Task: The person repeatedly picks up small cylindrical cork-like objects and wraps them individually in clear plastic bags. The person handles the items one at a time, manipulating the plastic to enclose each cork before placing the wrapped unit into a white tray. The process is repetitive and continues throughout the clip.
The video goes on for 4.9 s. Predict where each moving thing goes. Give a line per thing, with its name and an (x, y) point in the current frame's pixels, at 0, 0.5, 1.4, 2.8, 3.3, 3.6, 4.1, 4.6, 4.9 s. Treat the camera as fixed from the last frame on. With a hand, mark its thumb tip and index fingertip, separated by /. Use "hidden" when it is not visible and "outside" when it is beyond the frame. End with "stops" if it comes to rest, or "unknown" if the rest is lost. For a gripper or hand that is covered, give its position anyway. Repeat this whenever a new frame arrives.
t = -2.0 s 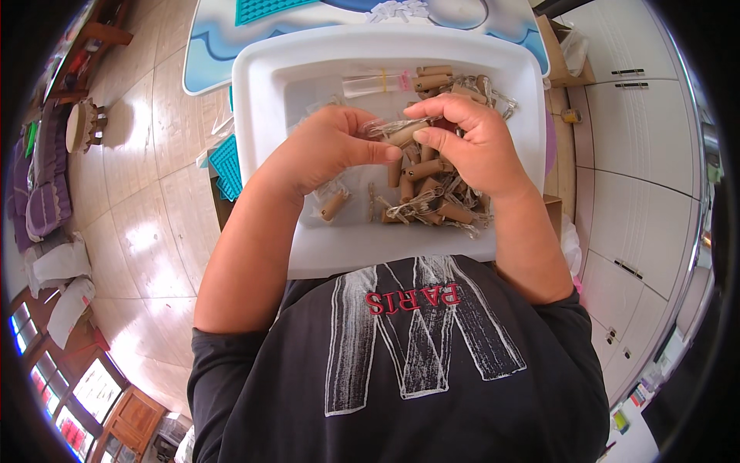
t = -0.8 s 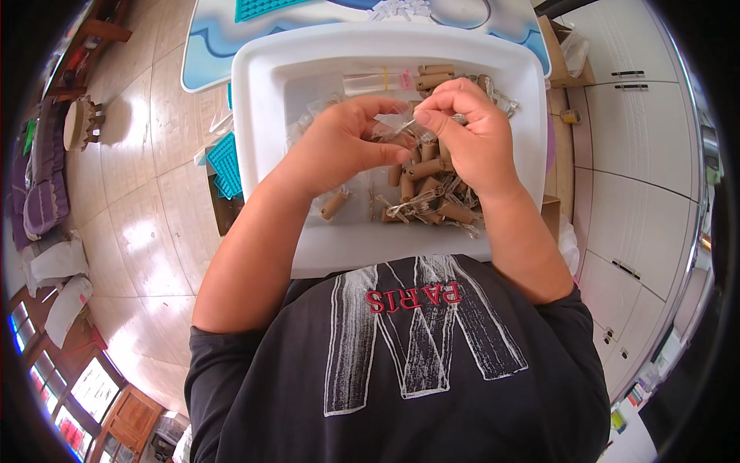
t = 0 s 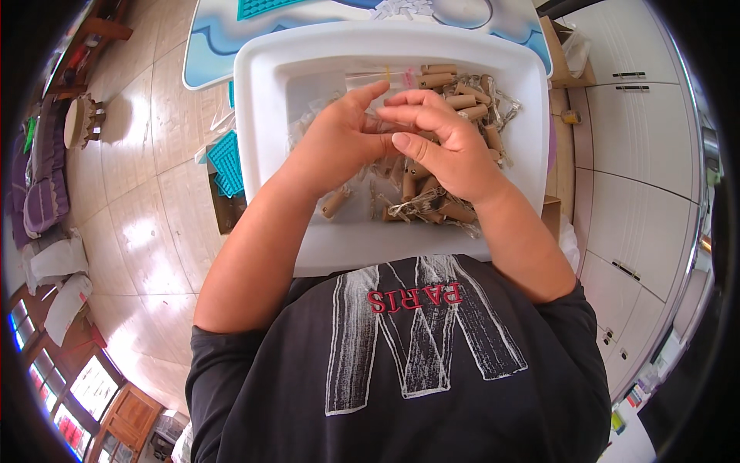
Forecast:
cork-shaped light with coiled wire: (388, 162) (391, 162) (401, 148) (413, 152) (402, 139) (401, 140) (401, 141) (408, 140) (402, 137)
small clear plastic bag: (380, 160) (383, 156) (394, 141) (410, 144) (394, 135) (394, 137) (396, 136) (400, 136) (395, 134)
left hand: (394, 141)/(382, 90) (383, 124)/(377, 96) (386, 120)/(392, 113) (399, 129)/(407, 115) (380, 111)/(386, 104) (381, 114)/(383, 111) (384, 113)/(382, 112) (371, 110)/(380, 110) (366, 116)/(380, 116)
right hand: (397, 139)/(386, 115) (398, 139)/(397, 121) (414, 120)/(420, 106) (465, 81)/(464, 83) (427, 105)/(423, 101) (423, 114)/(420, 109) (420, 111)/(414, 109) (427, 109)/(421, 107) (428, 104)/(418, 109)

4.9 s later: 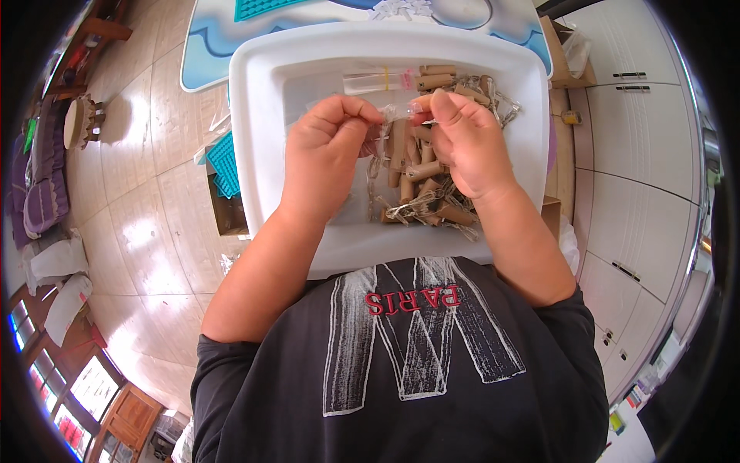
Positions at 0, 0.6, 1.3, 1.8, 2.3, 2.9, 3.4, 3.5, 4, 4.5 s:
cork-shaped light with coiled wire: (399, 139) (351, 141) hidden hidden hidden hidden hidden hidden hidden hidden
small clear plastic bag: (392, 137) (347, 136) hidden hidden hidden hidden hidden hidden hidden hidden
cork-shaped light with coiled wire: hidden (421, 133) (422, 146) (389, 109) (382, 106) (398, 124) (426, 86) stops
small clear plastic bag: hidden hidden hidden hidden hidden hidden hidden hidden (345, 115) (357, 144)
left hand: (363, 119)/(377, 118) (339, 119)/(332, 95) (422, 162)/(415, 146) (393, 121)/(384, 106) (387, 113)/(386, 105) (397, 139)/(391, 114) (360, 86)/(337, 82) (363, 86)/(344, 81) (321, 95)/(324, 79) (358, 122)/(351, 123)
right hand: (426, 106)/(416, 111) (435, 95)/(427, 99) (489, 76)/(468, 77) (443, 117)/(441, 116) (433, 121)/(434, 112) (421, 128)/(414, 109) (447, 97)/(441, 80) (446, 97)/(440, 81) (451, 97)/(445, 82) (444, 102)/(440, 81)

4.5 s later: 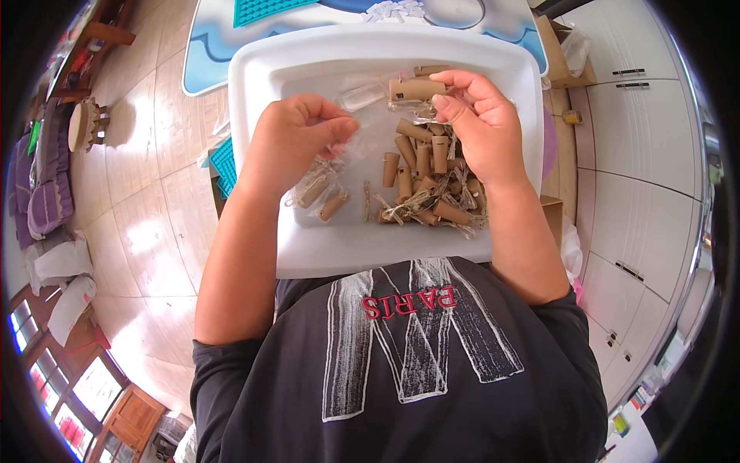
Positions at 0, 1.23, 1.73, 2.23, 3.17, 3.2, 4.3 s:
cork-shaped light with coiled wire: (417, 89) hidden (380, 157) (387, 161) (383, 144) stops
small clear plastic bag: (351, 145) (378, 168) (384, 154) (390, 158) (390, 140) stops
left hand: (351, 123)/(345, 125) (387, 139)/(388, 140) (371, 114)/(385, 116) (390, 125)/(398, 125) (363, 106)/(379, 107) (363, 105)/(378, 107) (360, 105)/(363, 108)
right hand: (435, 100)/(431, 80) (399, 137)/(399, 134) (400, 136)/(391, 123) (396, 124)/(394, 113) (424, 101)/(418, 108) (416, 107)/(412, 111) (409, 118)/(399, 120)

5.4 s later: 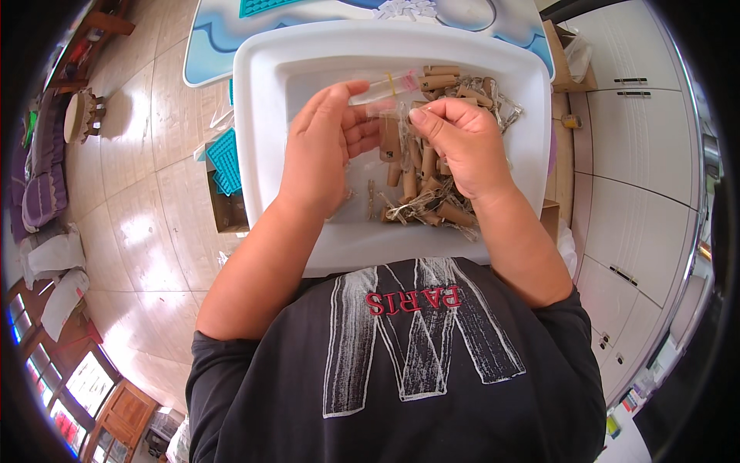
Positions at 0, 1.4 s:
cork-shaped light with coiled wire: (390, 137) (302, 115)
small clear plastic bag: (395, 133) (306, 121)
left hand: (366, 99)/(371, 93) (425, 131)/(418, 119)
right hand: (416, 112)/(412, 119) (461, 87)/(451, 88)

